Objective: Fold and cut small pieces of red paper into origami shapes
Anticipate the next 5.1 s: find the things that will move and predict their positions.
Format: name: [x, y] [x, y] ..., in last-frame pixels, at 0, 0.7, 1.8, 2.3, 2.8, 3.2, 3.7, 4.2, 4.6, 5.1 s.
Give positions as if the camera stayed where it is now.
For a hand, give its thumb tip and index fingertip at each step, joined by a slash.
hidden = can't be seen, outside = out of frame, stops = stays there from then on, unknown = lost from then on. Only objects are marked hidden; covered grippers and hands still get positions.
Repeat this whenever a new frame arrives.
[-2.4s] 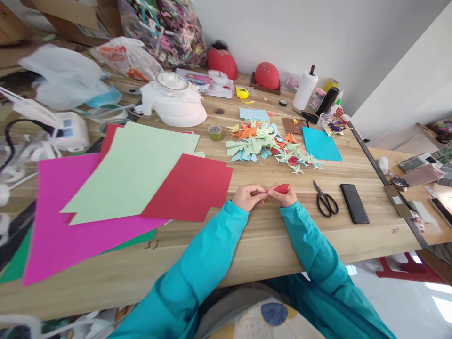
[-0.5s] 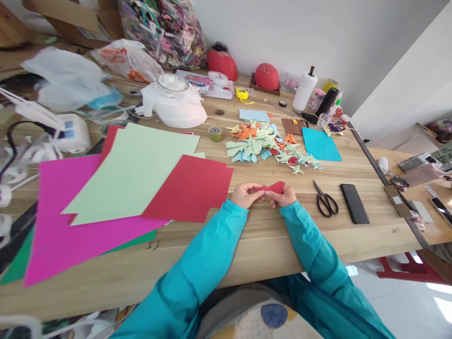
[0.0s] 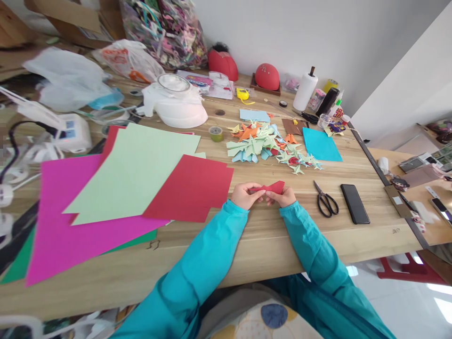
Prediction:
right hand: [266, 192]/[267, 193] [265, 191]/[268, 194] [280, 180]/[278, 185] [270, 190]/[270, 188] [274, 185]/[271, 186] [277, 183]/[275, 181] [270, 195]/[276, 175] [264, 195]/[265, 192] [268, 193]/[267, 190] [268, 193]/[267, 188]

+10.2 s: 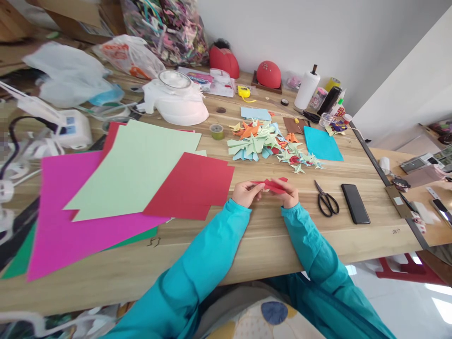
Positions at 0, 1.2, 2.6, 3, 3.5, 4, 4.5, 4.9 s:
small folded red paper: [274, 186] [274, 202] stops
right hand: [275, 188]/[271, 180] [267, 199]/[266, 198] stops

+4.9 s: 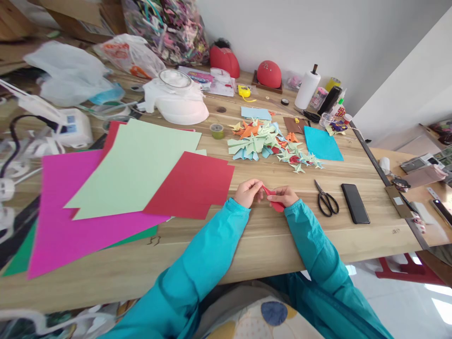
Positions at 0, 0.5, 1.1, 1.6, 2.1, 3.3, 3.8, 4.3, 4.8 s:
left hand: [266, 182]/[264, 188] [274, 191]/[267, 195] [269, 186]/[266, 195] [271, 188]/[268, 196] [269, 187]/[266, 191] [264, 180]/[263, 187] [267, 184]/[261, 193] [271, 189]/[261, 196] [274, 192]/[269, 194]

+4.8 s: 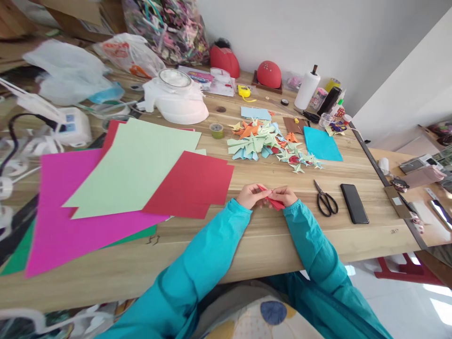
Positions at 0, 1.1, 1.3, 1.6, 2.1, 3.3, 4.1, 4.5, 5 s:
small folded red paper: [273, 200] [271, 187] [272, 187] [269, 184] [273, 185] stops
left hand: [273, 192]/[268, 194] [264, 182]/[262, 184] [265, 183]/[262, 185] [262, 181]/[260, 183] [265, 184]/[263, 185] [271, 194]/[265, 193] [272, 195]/[263, 190] [272, 197]/[264, 189] [270, 193]/[262, 188]
right hand: [268, 195]/[268, 201] [266, 191]/[266, 188] [268, 192]/[266, 188] [270, 189]/[268, 188] [265, 193]/[276, 175] [268, 190]/[272, 183] [268, 197]/[270, 190] stops

